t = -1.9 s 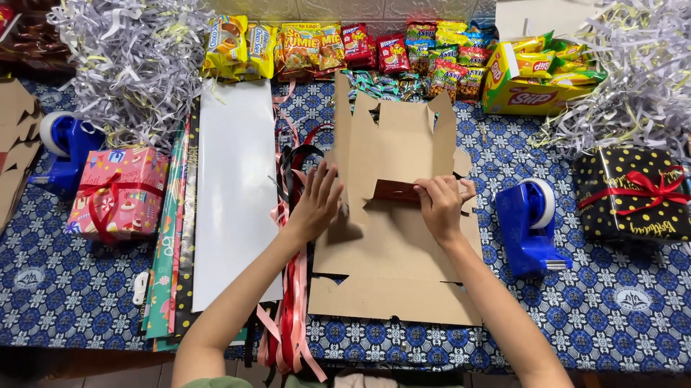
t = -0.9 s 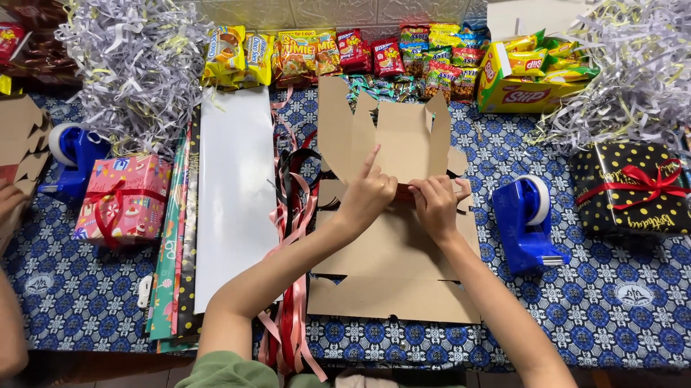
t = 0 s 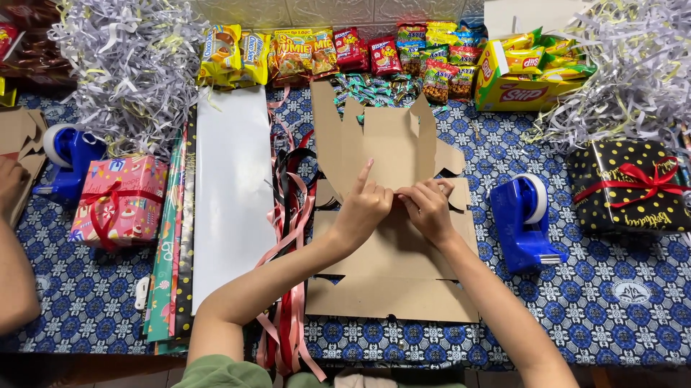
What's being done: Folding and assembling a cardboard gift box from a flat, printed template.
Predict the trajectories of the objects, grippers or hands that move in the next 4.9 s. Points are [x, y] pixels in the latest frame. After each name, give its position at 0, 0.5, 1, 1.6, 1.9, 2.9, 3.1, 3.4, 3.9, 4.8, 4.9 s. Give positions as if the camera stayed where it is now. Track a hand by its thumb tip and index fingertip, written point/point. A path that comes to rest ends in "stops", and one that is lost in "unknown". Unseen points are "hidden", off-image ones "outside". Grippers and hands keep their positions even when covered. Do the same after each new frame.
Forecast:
brown cardboard gift box with red printed exterior: [380, 149] [383, 147] [384, 144] [386, 142] [387, 142] [388, 148] [389, 147] [389, 145] [391, 144] stops
left hand: [373, 189]/[379, 196] [386, 182]/[388, 186] [383, 175]/[387, 180] [393, 180]/[392, 183] [400, 182]/[403, 186] [376, 182]/[348, 151] [378, 177]/[348, 150] [378, 176]/[351, 153] [393, 181]/[359, 150] [373, 168]/[351, 149] [389, 177]/[348, 151]
right hand: [398, 193]/[399, 193] [405, 191]/[404, 192] [406, 190]/[402, 191] [406, 190]/[404, 195] [404, 189]/[407, 193] [392, 198]/[398, 195] [395, 197]/[396, 192] [410, 185]/[401, 183] [430, 177]/[428, 156] [394, 192]/[391, 189] [393, 194]/[389, 189]

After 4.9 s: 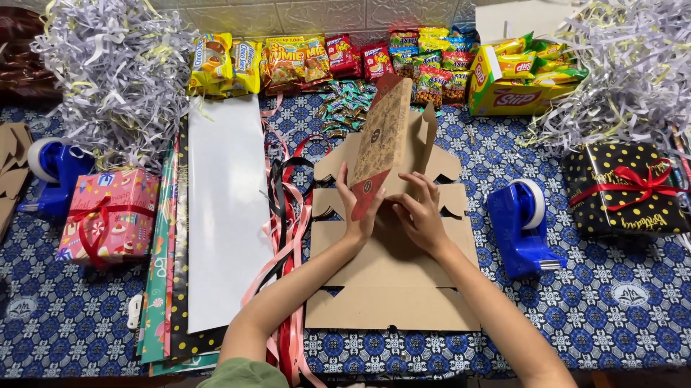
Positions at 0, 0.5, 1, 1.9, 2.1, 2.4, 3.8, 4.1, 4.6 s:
brown cardboard gift box with red printed exterior: [393, 151] [390, 177] [380, 175] [400, 159] [395, 161] [390, 163] [393, 157] [391, 156] [387, 154]
left hand: [387, 187]/[344, 160] [331, 168]/[343, 157] [318, 161]/[324, 161] [374, 170]/[345, 138] [357, 162]/[358, 150] [355, 176]/[355, 148] [360, 189]/[351, 134] [361, 189]/[349, 131] [341, 201]/[346, 134]
right hand: [392, 204]/[388, 198] [473, 182]/[488, 166] [474, 191]/[449, 165] [447, 183]/[440, 180] [438, 184]/[443, 168] [446, 182]/[481, 169] [404, 227]/[418, 180] [396, 215]/[376, 195] [394, 205]/[378, 195]

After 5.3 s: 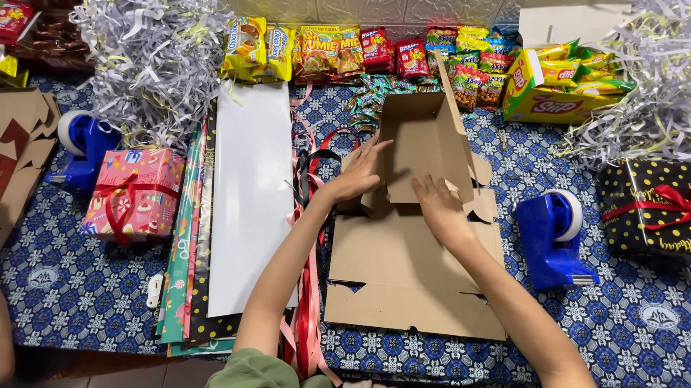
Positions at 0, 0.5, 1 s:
brown cardboard gift box with red printed exterior: [421, 149] [433, 150] [440, 152]
left hand: [379, 183]/[394, 139] [390, 189]/[392, 165] [399, 195]/[391, 185]
right hand: [433, 203]/[415, 181] [422, 181]/[429, 170] [428, 176]/[428, 173]

